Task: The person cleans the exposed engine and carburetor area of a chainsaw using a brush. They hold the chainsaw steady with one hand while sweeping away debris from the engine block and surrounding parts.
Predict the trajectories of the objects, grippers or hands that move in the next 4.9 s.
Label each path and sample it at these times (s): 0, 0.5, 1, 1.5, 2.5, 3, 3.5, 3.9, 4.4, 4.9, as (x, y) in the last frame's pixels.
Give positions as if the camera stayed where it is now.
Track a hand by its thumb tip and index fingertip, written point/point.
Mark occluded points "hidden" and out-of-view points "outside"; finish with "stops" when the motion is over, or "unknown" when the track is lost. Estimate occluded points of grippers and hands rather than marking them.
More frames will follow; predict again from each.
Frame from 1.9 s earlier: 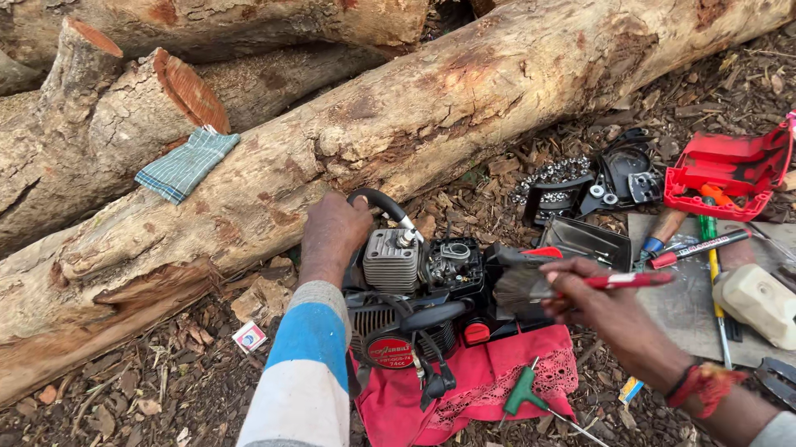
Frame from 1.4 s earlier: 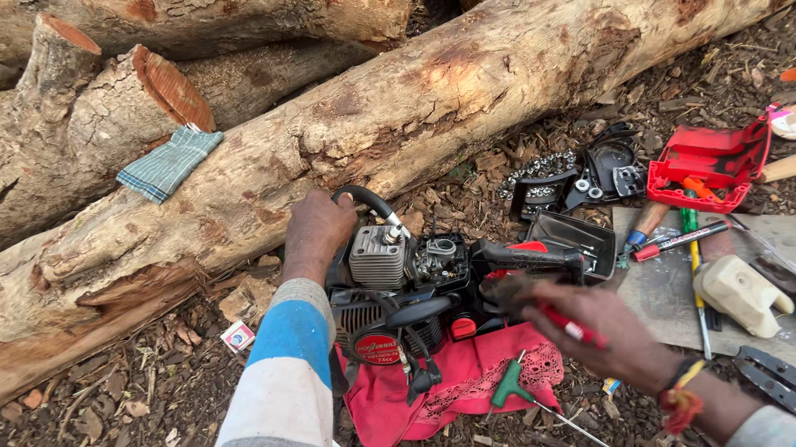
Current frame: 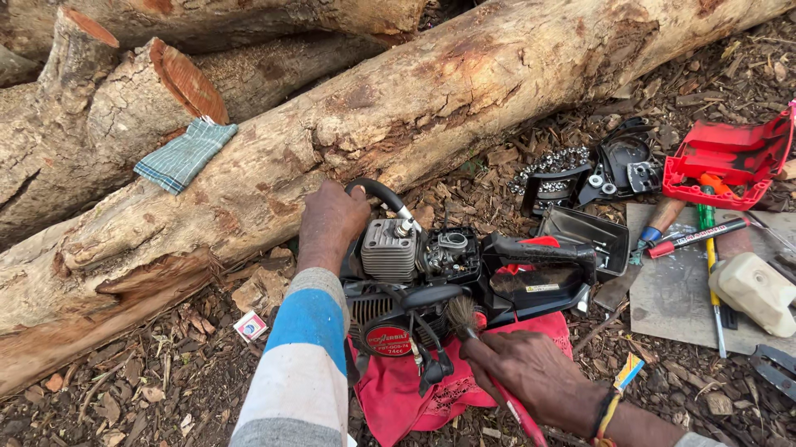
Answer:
red-handled paintbrush: (495, 376) (540, 305) (510, 304) (498, 316) (442, 245) (539, 272) (549, 372) (535, 362) (481, 336) (507, 300)
black and red chainsaw: (445, 286) (446, 284) (447, 281) (445, 280) (445, 294) (436, 302) (443, 318) (436, 301) (435, 286) (434, 282)
left hand: (357, 190)/(339, 200) (359, 189)/(340, 201) (358, 190)/(339, 203) (358, 189)/(341, 201) (410, 249)/(386, 215) (407, 262)/(372, 231) (420, 328)/(369, 294) (412, 330)/(373, 282) (403, 284)/(376, 237) (389, 265)/(375, 233)
right hand: (482, 373)/(484, 360) (498, 298)/(490, 287) (484, 287)/(470, 298) (470, 302)/(462, 316) (423, 236)/(415, 258) (517, 267)/(495, 266) (523, 367)/(518, 336) (505, 350)/(506, 325) (455, 322)/(455, 334) (478, 294)/(483, 324)

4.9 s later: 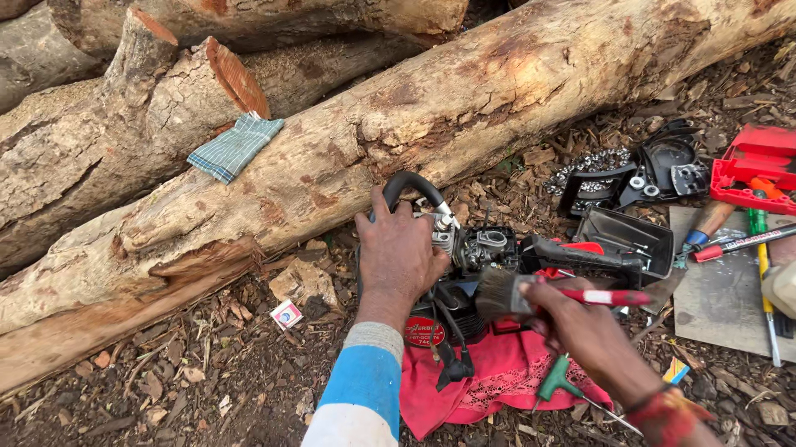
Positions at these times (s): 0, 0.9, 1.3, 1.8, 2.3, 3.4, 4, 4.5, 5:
red-handled paintbrush: (557, 296) (537, 292) (524, 327) (528, 350) (483, 375) (451, 399) (498, 386) (462, 398) (506, 384)
left hand: (438, 257)/(424, 226) (449, 263)/(426, 229) (448, 280)/(422, 227) stops
right hand: (527, 289)/(531, 319) (515, 283)/(515, 309) (501, 312)/(505, 331) (508, 343)/(508, 336) (461, 361)/(465, 353) (439, 378)/(445, 376) (480, 360)/(479, 359) (442, 384)/(444, 383) (498, 347)/(486, 356)

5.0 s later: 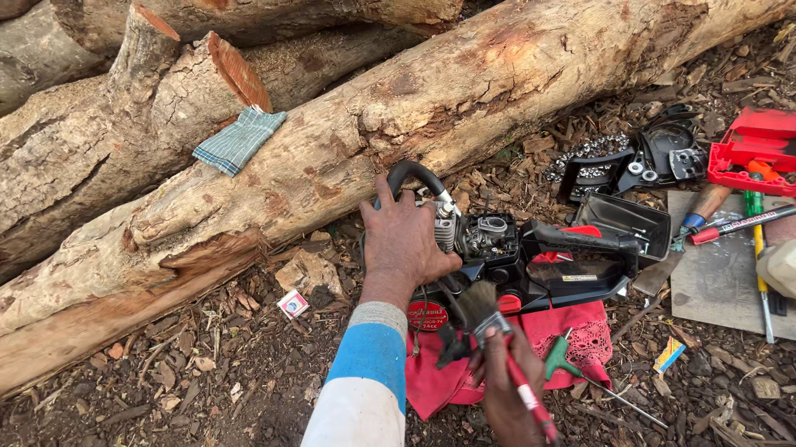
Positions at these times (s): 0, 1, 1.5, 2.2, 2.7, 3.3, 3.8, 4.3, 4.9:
red-handled paintbrush: (509, 360) (483, 391) (511, 371) (489, 383) (537, 294) (495, 262) (573, 285) (586, 265) (446, 327)
black and red chainsaw: (485, 262) (485, 261) (486, 261) (484, 262) (479, 257) (476, 258) (478, 282) (480, 283) (474, 277)
left hand: (451, 266)/(426, 214) (454, 266)/(428, 211) (456, 265)/(427, 211) (455, 265)/(426, 214) (453, 265)/(424, 206) (445, 266)/(425, 208) (447, 322)/(416, 269) (488, 381)/(470, 347) (540, 372)/(505, 346)
right hand: (500, 325)/(489, 335) (472, 370)/(474, 341) (500, 350)/(502, 342) (473, 362)/(474, 332) (504, 281)/(497, 251) (467, 260)/(462, 257) (539, 279)/(520, 272) (556, 259)/(544, 252) (426, 312)/(430, 322)

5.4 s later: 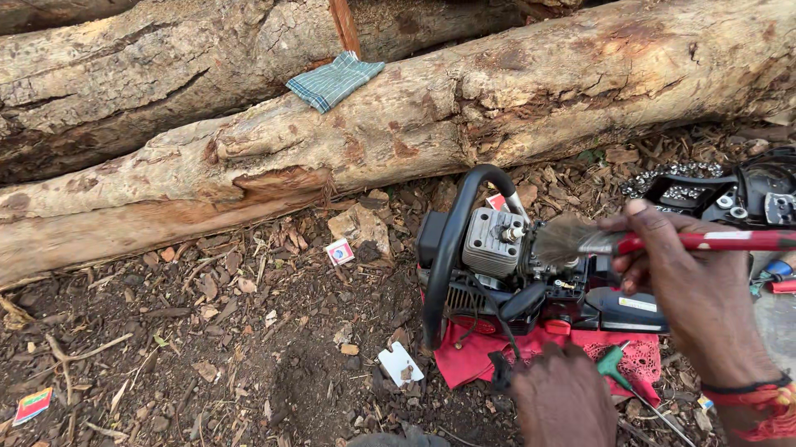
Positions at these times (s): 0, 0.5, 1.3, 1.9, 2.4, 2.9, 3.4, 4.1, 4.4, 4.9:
red-handled paintbrush: (659, 242) (641, 258) (503, 309) (488, 311) (524, 300) (601, 275) (576, 321) (609, 258) (528, 257) (557, 142)
left hand: (587, 379)/(561, 355) (561, 368)/(538, 341) (582, 384)/(546, 356) (581, 387)/(549, 372) (581, 387)/(554, 373) (582, 390)/(556, 378) (583, 372)/(554, 342) (587, 376)/(550, 360) (583, 392)/(555, 362) (457, 241)/(433, 225)
right hand: (638, 209)/(606, 226) (613, 232)/(593, 260) (492, 295)/(489, 317) (470, 303)/(470, 326) (504, 278)/(501, 285) (560, 259)/(557, 253) (554, 303)/(573, 311) (583, 234)/(585, 225) (500, 244)/(501, 234) (532, 143)/(532, 157)

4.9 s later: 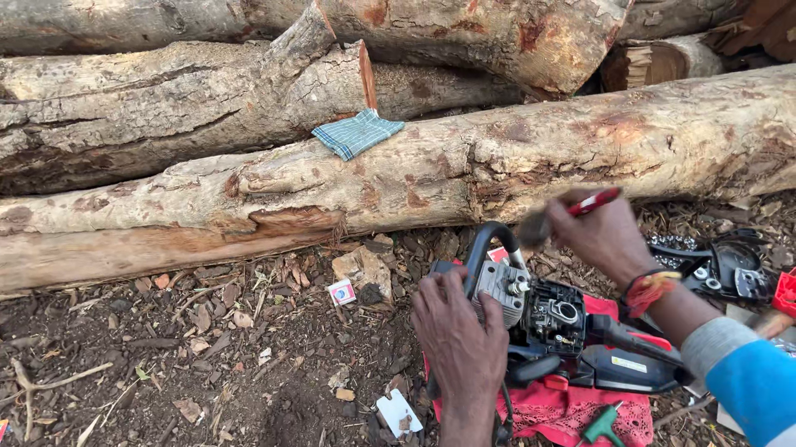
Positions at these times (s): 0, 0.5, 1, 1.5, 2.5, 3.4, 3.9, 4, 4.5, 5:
red-handled paintbrush: (567, 212) (531, 254) (516, 255) (544, 256) (597, 226) (567, 313) (563, 311) (563, 310) (564, 316) (652, 361)
black and red chainsaw: (545, 327) (536, 327) (520, 322) (535, 324) (540, 315) (547, 311) (547, 309) (544, 308) (542, 308) (548, 313)
left hand: (482, 293)/(460, 277) (461, 271)/(467, 297) (459, 266)/(458, 295) (465, 268)/(466, 296) (470, 255)/(465, 279) (474, 255)/(465, 277) (474, 254)/(466, 276) (474, 255)/(466, 278) (473, 255)/(464, 280) (483, 262)/(464, 243)
right hand: (546, 211)/(544, 223) (514, 258)/(511, 274) (499, 241)/(504, 251) (523, 250)/(517, 262) (568, 209)/(561, 214) (541, 298)/(544, 286) (541, 298)/(546, 285) (541, 297)/(547, 285) (539, 307)/(545, 295) (603, 343)/(593, 329)

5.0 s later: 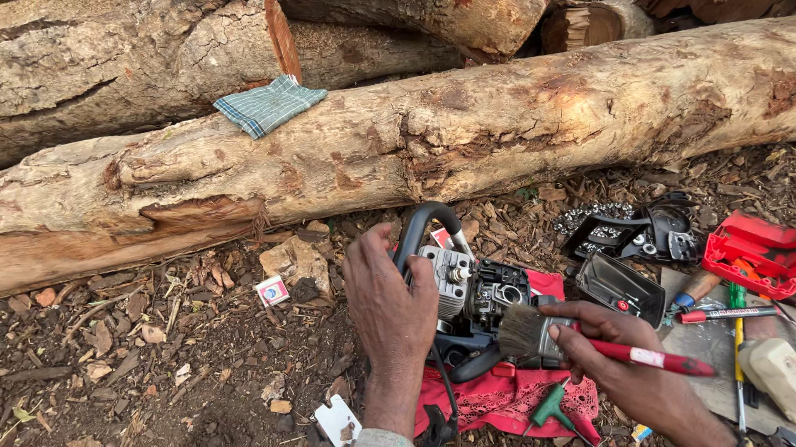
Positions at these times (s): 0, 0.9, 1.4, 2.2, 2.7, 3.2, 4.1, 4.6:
red-handled paintbrush: (599, 348) (575, 353) (570, 334) (579, 361) (577, 362) (659, 359) (506, 323) (505, 305)
right hand: (550, 334)/(539, 316) (535, 334)/(528, 320) (535, 319)/(532, 309) (529, 337)/(521, 316) (527, 339)/(516, 320) (544, 321)/(543, 290) (481, 313)/(478, 298) (472, 300)/(471, 295)

